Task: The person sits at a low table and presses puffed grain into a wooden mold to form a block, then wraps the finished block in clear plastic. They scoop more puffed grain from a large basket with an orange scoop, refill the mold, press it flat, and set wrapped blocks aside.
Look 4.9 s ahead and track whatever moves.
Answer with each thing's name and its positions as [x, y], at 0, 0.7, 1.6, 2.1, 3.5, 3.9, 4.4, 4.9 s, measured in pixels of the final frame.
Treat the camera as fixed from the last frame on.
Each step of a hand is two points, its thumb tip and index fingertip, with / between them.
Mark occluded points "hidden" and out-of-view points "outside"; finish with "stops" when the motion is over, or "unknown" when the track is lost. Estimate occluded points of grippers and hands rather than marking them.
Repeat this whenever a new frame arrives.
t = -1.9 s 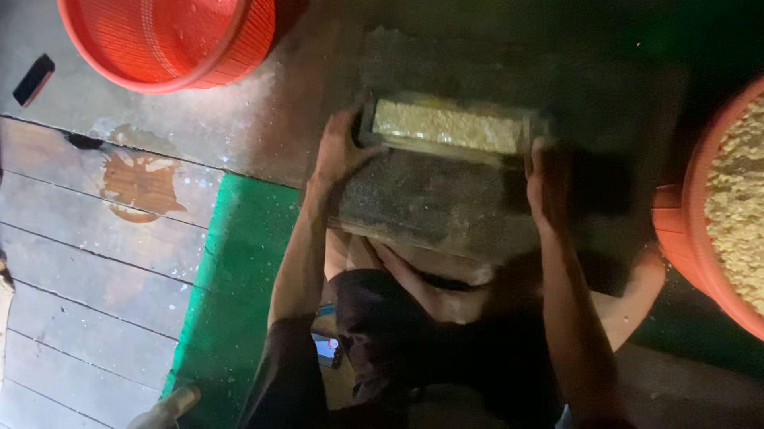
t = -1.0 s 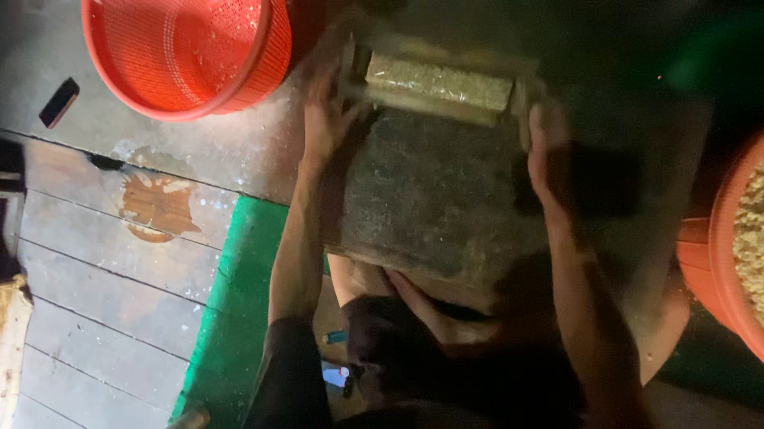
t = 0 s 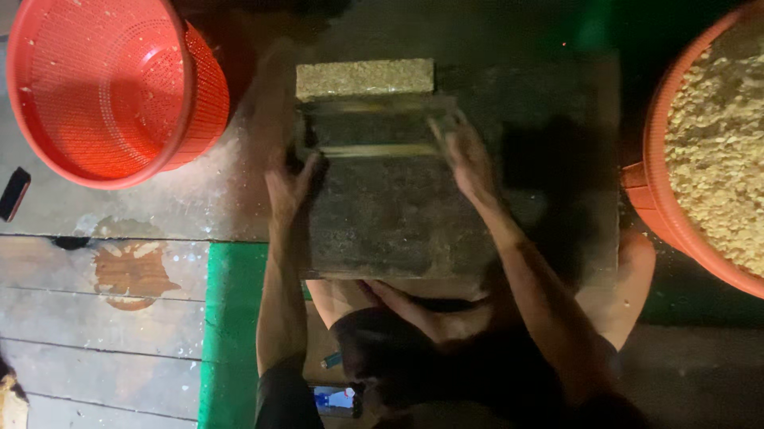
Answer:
rectangular wooden mold: [375, 129] [482, 220] [504, 252] [513, 244] stops
small wooden piece: [442, 136] [527, 141] [537, 147] stops
clear plastic sheet: hidden hidden hidden hidden [497, 329] [486, 348] [538, 235] [571, 198]
left hand: [319, 158]/[298, 135] [303, 105]/[289, 97] [534, 239]/[539, 218] [553, 355]/[559, 350] [482, 331]/[476, 321] [477, 320]/[473, 311] [494, 283]/[488, 266] [434, 230]/[430, 223]
right hand: [455, 138]/[458, 112] [528, 147]/[545, 136] [635, 392]/[664, 380] [609, 384]/[641, 372] [531, 322]/[532, 297] [520, 340]/[521, 318] [528, 307]/[518, 281] [574, 243]/[566, 250]

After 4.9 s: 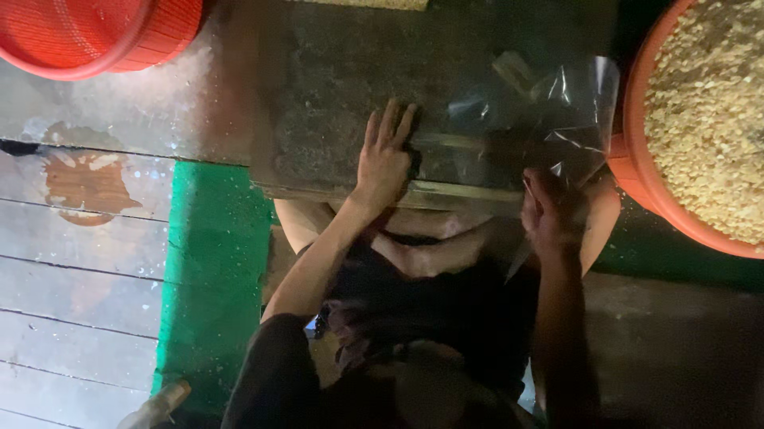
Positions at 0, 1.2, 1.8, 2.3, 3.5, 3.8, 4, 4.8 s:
clear plastic sheet: [543, 133] [563, 125] [515, 125] [532, 151] [475, 172] [477, 171] [465, 170] [467, 162]
left hand: [404, 159]/[401, 152] [305, 221]/[302, 184] [477, 192]/[491, 181] [484, 222]/[495, 204] [414, 183]/[417, 153] [424, 178]/[422, 170] [532, 185]/[525, 176] [392, 165]/[353, 130]
right hand: [538, 179]/[530, 187] [537, 182]/[545, 164] [542, 152]/[539, 157] [576, 160]/[571, 155] [563, 180]/[577, 157] [545, 176]/[554, 166] [576, 192]/[568, 184] [441, 176]/[426, 161]

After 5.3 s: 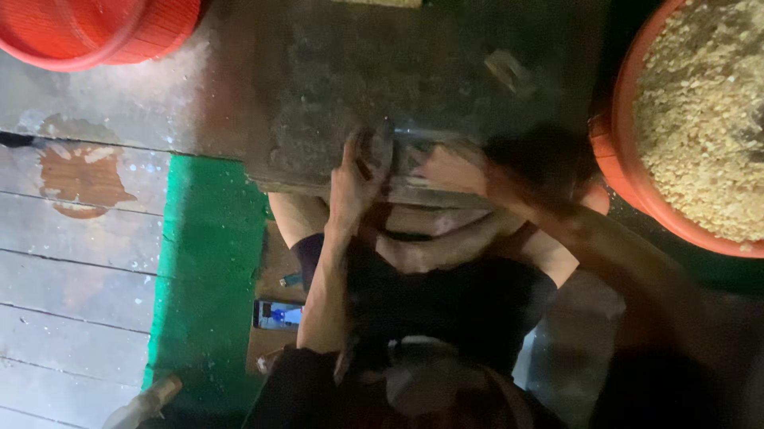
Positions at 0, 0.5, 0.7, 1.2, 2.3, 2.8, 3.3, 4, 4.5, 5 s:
clear plastic sheet: [451, 157] [459, 165] [459, 161] [446, 168] [449, 181] [474, 169] [474, 169] hidden hidden hidden
orange plastic scoop: outside outside outside hidden outside outside outside [492, 113] [450, 123] [525, 142]
left hand: [383, 169]/[348, 133] [421, 174]/[428, 163] [404, 173]/[412, 159] [422, 144]/[422, 146] [501, 198]/[513, 185] [469, 227]/[489, 196] [450, 206]/[471, 178] [398, 170]/[411, 160] [403, 177]/[405, 169] [447, 138]/[440, 112]
right hand: [426, 176]/[421, 168] [467, 176]/[455, 158] [442, 169]/[439, 165] [430, 174]/[425, 159] outside outside outside [530, 145]/[543, 132] [491, 156]/[503, 135] [563, 171]/[580, 149]

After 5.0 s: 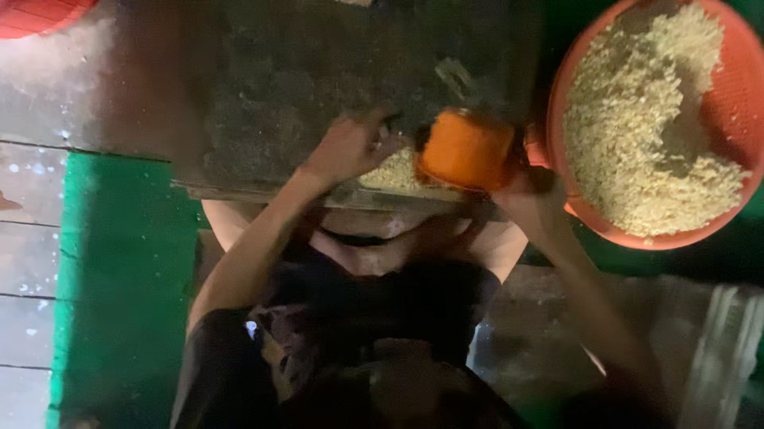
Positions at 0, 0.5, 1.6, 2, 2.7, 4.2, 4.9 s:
orange plastic scoop: [466, 151] [507, 135] [695, 124] stops
left hand: [392, 144]/[384, 117] [409, 196]/[419, 166] [367, 201]/[369, 145] [358, 188]/[359, 177] [369, 178]/[365, 167] [396, 201]/[399, 187] [356, 146]/[361, 119]
right hand: [496, 176]/[509, 157] [509, 166]/[512, 163] [456, 186]/[441, 174] [402, 182]/[391, 175] [451, 187]/[443, 183] [583, 136]/[633, 101] [402, 194]/[435, 156]

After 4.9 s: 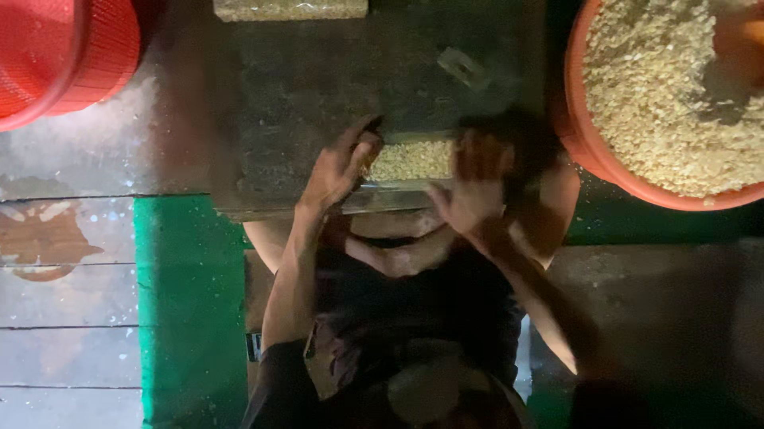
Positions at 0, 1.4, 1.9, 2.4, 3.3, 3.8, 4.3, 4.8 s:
left hand: [368, 144]/[371, 119] [360, 124]/[367, 124] [370, 147]/[370, 147] [372, 146]/[370, 148] [439, 163]/[428, 142] [394, 181]/[348, 138] [377, 181]/[380, 162] [424, 211]/[434, 172]
right hand: [425, 186]/[453, 142] [355, 208]/[370, 156] [430, 193]/[453, 146] [451, 185]/[494, 147] outside unknown

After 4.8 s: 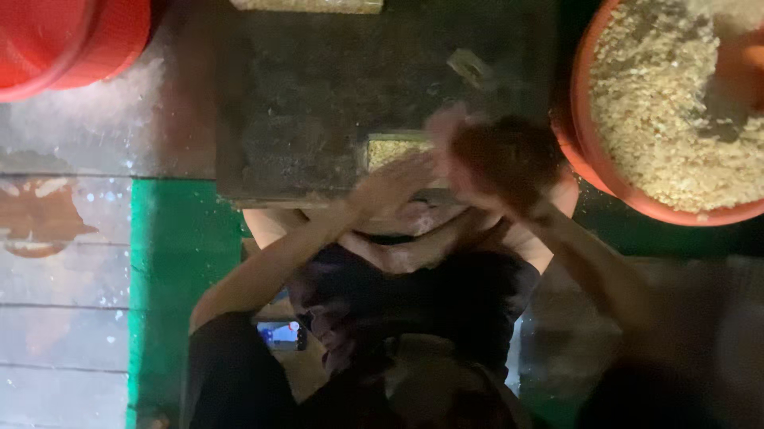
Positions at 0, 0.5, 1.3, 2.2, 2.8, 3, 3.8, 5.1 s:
clear plastic sheet: [432, 160] [442, 159] [438, 156] [442, 158] [428, 157] [415, 154] [429, 156] [439, 165]
thin stick with glowing tip: hidden hidden hidden hidden [429, 153] [402, 148] [405, 117] [535, 186]
left hand: [426, 212]/[438, 173] [377, 208]/[396, 168] [429, 166]/[426, 126] [390, 174]/[384, 141] [396, 175]/[411, 161] [378, 174]/[378, 158] [392, 166]/[377, 138] [498, 193]/[479, 138]
right hand: [445, 177]/[442, 151] [470, 209]/[450, 162] [454, 176]/[454, 150] outside [438, 145]/[441, 137] [409, 146]/[413, 139] [412, 112]/[414, 109] [520, 191]/[521, 191]

